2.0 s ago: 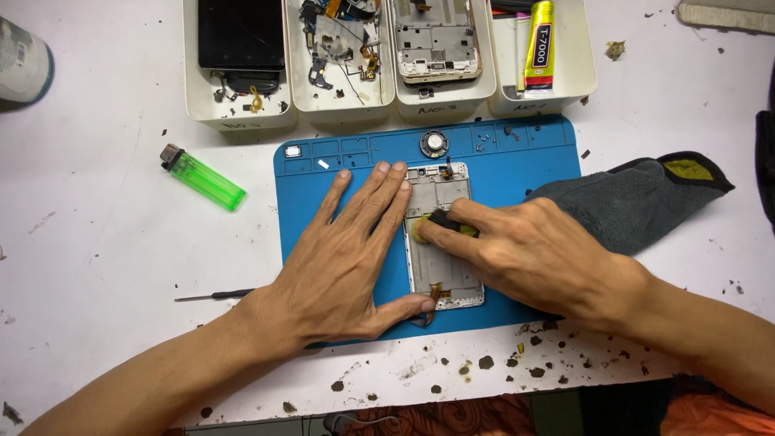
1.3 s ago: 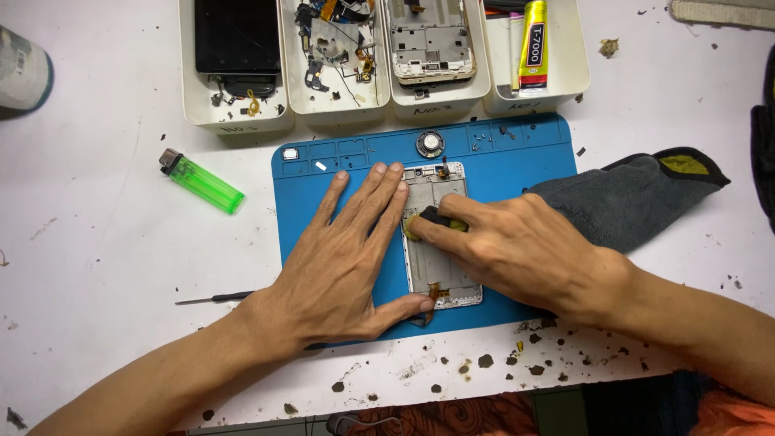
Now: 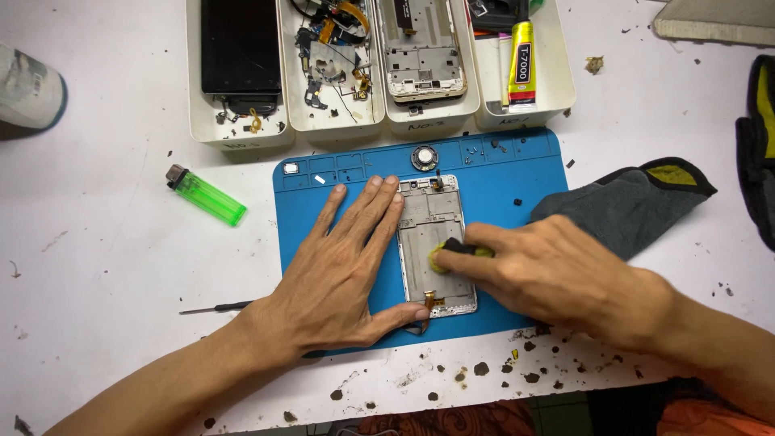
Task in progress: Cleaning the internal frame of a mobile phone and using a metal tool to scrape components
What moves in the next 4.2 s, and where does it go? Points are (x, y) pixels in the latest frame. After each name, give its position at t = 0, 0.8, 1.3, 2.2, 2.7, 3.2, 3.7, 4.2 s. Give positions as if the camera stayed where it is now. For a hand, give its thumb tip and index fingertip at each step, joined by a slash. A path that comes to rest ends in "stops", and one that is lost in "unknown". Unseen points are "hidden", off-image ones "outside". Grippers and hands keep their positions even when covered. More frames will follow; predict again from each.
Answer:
grey and yellow microfiber cloth: (603, 216) (610, 261) (606, 263) (607, 252) (605, 244) (604, 246) (621, 252) (607, 269)
thin metal tool: hidden (654, 249) hidden hidden hidden (623, 199) (649, 211) hidden
left hand: (431, 315)/(404, 196) (423, 258)/(435, 178) (506, 204)/(513, 195) (536, 204)/(552, 201) (531, 181)/(532, 200) (538, 187)/(551, 175) (558, 318)/(605, 225) (562, 254)/(581, 195)
right hand: (474, 263)/(436, 250) (541, 189)/(499, 181) (555, 235)/(527, 172) (586, 213)/(578, 172) (614, 204)/(594, 170) (604, 209)/(599, 157) (632, 224)/(574, 195) (598, 242)/(574, 218)

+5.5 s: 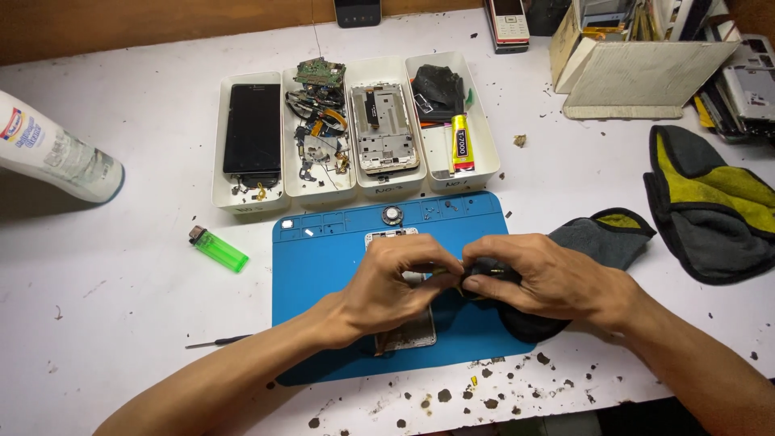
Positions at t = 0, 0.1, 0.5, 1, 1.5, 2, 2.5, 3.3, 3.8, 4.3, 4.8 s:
grey and yellow microfiber cloth: (575, 246) (573, 244) (554, 241) (533, 254) (529, 257) (527, 249) (524, 252) (526, 249) (526, 258) (528, 257) (535, 242)
thin metal tool: hidden hidden hidden hidden (574, 299) (570, 298) (566, 297) (563, 304) (561, 308) (569, 301) (575, 299)
left hand: (454, 274)/(466, 276) (437, 272)/(452, 261) (401, 330)/(386, 240) (405, 343)/(381, 244) stops
right hand: (473, 278)/(456, 261) (471, 279)/(456, 262) (462, 289)/(454, 272) (456, 288)/(416, 271) (462, 306)/(417, 287) (442, 288)/(415, 267) (453, 298)/(415, 277) (445, 300)/(416, 277) (450, 296)/(412, 278) (448, 303)/(415, 280) (448, 288)/(428, 267)

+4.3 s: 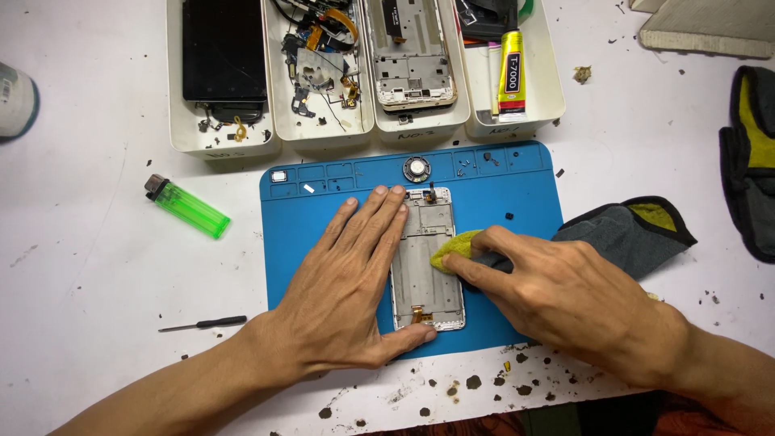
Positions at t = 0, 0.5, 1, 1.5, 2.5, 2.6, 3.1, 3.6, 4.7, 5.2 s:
grey and yellow microfiber cloth: (598, 236) (620, 221) (607, 236) (604, 234) (615, 230) (610, 228) (601, 234) (599, 236) (604, 251) (605, 254)
thin metal tool: (651, 297) (658, 294) (665, 291) (662, 288) (656, 283) (647, 279) (640, 289) (645, 294) hidden hidden
right hand: (486, 282)/(445, 253) (493, 269)/(467, 241) (489, 291)/(457, 260) (483, 271)/(444, 243) (504, 271)/(454, 252) (494, 269)/(446, 248) (484, 271)/(447, 247) (489, 271)/(448, 248) (492, 280)/(446, 255) (499, 287)/(449, 261)

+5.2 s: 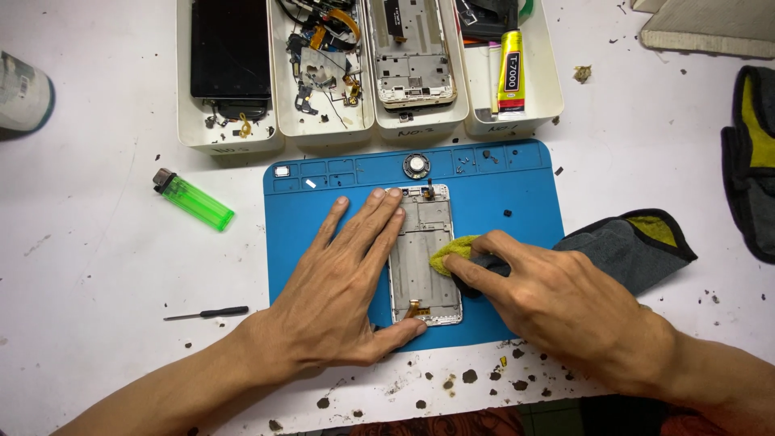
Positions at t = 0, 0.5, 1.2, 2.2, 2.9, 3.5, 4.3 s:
grey and yellow microfiber cloth: (599, 249) (597, 251) (597, 250) (583, 256) (579, 248) stops
right hand: (495, 282)/(446, 255) (492, 279)/(446, 250) (486, 277)/(445, 249) (436, 269)/(428, 238) (441, 272)/(425, 239) (451, 286)/(427, 259) (462, 290)/(447, 279)

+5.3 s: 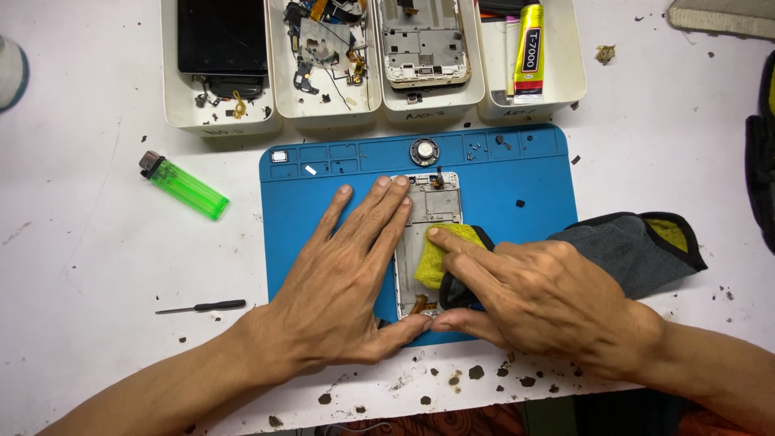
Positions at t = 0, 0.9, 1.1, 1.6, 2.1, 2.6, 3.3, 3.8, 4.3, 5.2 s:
grey and yellow microfiber cloth: (596, 249) (604, 254) (601, 252) (602, 256) (596, 265) (595, 270) (588, 294) (583, 299) (585, 297) (590, 284)
right hand: (432, 329)/(455, 265) (448, 365)/(471, 286) (438, 349)/(458, 264) (441, 368)/(465, 280) (446, 382)/(462, 285) (440, 377)/(451, 260) (417, 374)/(466, 286) (404, 380)/(457, 282) (428, 400)/(476, 311) (431, 381)/(446, 272)

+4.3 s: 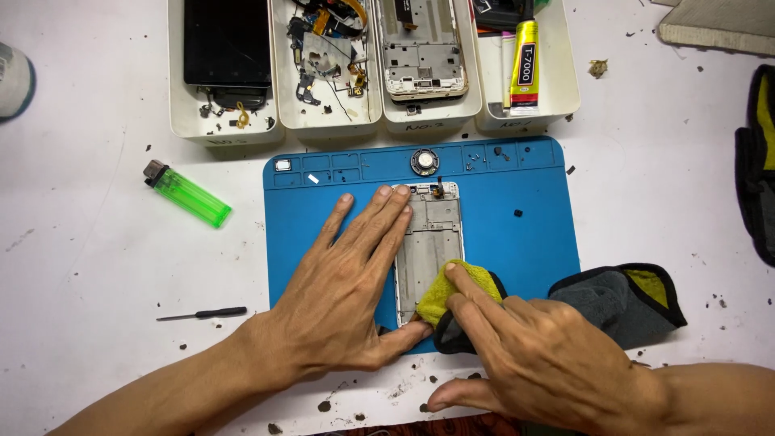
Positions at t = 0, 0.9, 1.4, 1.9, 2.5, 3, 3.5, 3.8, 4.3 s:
grey and yellow microfiber cloth: (579, 303) (584, 291) (585, 290) (580, 289) (576, 292) (576, 291) (569, 288) stops
left hand: (431, 330)/(414, 206) (425, 329)/(415, 208) (424, 327)/(411, 208) (425, 327)/(412, 207) (408, 328)/(411, 207) (432, 333)/(411, 206) (427, 330)/(407, 206) (413, 330)/(408, 204) (413, 333)/(408, 206)
right hand: (425, 406)/(473, 317) (428, 388)/(442, 278) (420, 369)/(426, 245) (411, 369)/(427, 264) (413, 404)/(427, 289) (412, 374)/(419, 264) (404, 371)/(413, 265) (411, 394)/(421, 282) (415, 402)/(423, 291)

